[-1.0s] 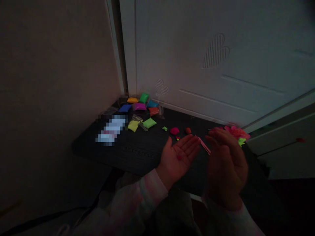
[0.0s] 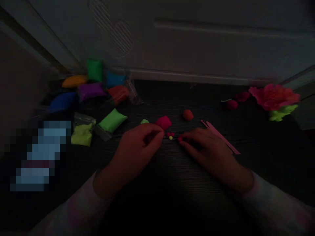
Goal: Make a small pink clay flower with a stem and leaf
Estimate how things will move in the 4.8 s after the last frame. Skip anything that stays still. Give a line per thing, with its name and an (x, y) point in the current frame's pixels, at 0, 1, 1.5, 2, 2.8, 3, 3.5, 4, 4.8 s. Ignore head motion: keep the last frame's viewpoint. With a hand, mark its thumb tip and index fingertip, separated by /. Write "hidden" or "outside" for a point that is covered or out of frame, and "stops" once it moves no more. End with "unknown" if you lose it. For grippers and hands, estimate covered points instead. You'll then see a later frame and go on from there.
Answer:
large pink clay lump: (164, 123) (164, 123) (164, 123) (164, 123) (164, 123) (164, 123) (168, 117) (168, 113) (156, 114)
left hand: (162, 134)/(163, 132) (167, 141)/(170, 133) (168, 141)/(170, 133) (168, 140)/(170, 136) (166, 138)/(168, 136) (159, 133)/(164, 120) (165, 128)/(170, 112) (164, 122)/(172, 105) (157, 119)/(161, 110)
right hand: (182, 144)/(179, 139) (178, 143)/(176, 140) (179, 142)/(177, 139) (179, 141)/(176, 139) (181, 140)/(177, 135) (187, 136)/(183, 130) (180, 128)/(175, 117) (170, 118)/(168, 111) (225, 112)/(214, 110)

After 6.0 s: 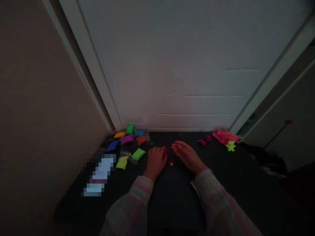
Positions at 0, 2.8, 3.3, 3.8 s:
large pink clay lump: (165, 151) (159, 149) (159, 149) hidden
left hand: (166, 155)/(166, 147) (158, 120)/(169, 111) (161, 122)/(169, 114) (131, 138)/(135, 128)

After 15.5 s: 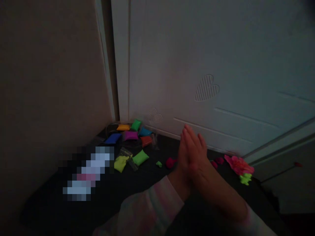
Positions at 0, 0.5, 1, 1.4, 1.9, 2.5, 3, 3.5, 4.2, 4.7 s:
small pink clay ball: hidden hidden hidden (189, 155) (190, 152) (208, 167) (183, 188) (182, 191) (182, 190) (179, 195)
right hand: (190, 165)/(184, 133) (192, 160)/(193, 128) (191, 150)/(197, 124) (224, 141)/(206, 122) (192, 161)/(190, 154) (208, 173)/(208, 168) (186, 193)/(184, 190) (184, 197)/(182, 192) (188, 195)/(184, 189) (207, 183)/(208, 183)

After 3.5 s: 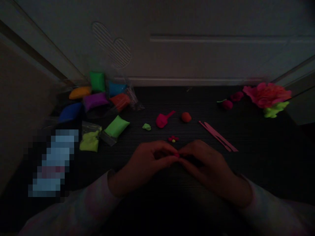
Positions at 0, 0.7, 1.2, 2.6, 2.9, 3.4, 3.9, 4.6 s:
flat pink sculpting knife: (220, 136) (220, 136) (215, 131) (183, 163) (183, 163) (182, 163) (181, 163) (178, 163)
left hand: (178, 160)/(179, 155) (175, 158)/(179, 153) (174, 161)/(177, 159) (176, 161)/(174, 160) (175, 162)/(172, 161) (176, 161)/(173, 161) (175, 162)/(172, 160) (167, 160)/(167, 158)
right hand: (180, 162)/(177, 156) (186, 159)/(180, 152) (214, 132)/(214, 131) (188, 173)/(181, 164) (188, 173)/(179, 165) (186, 174)/(179, 166) (183, 172)/(178, 168) (184, 174)/(178, 164)

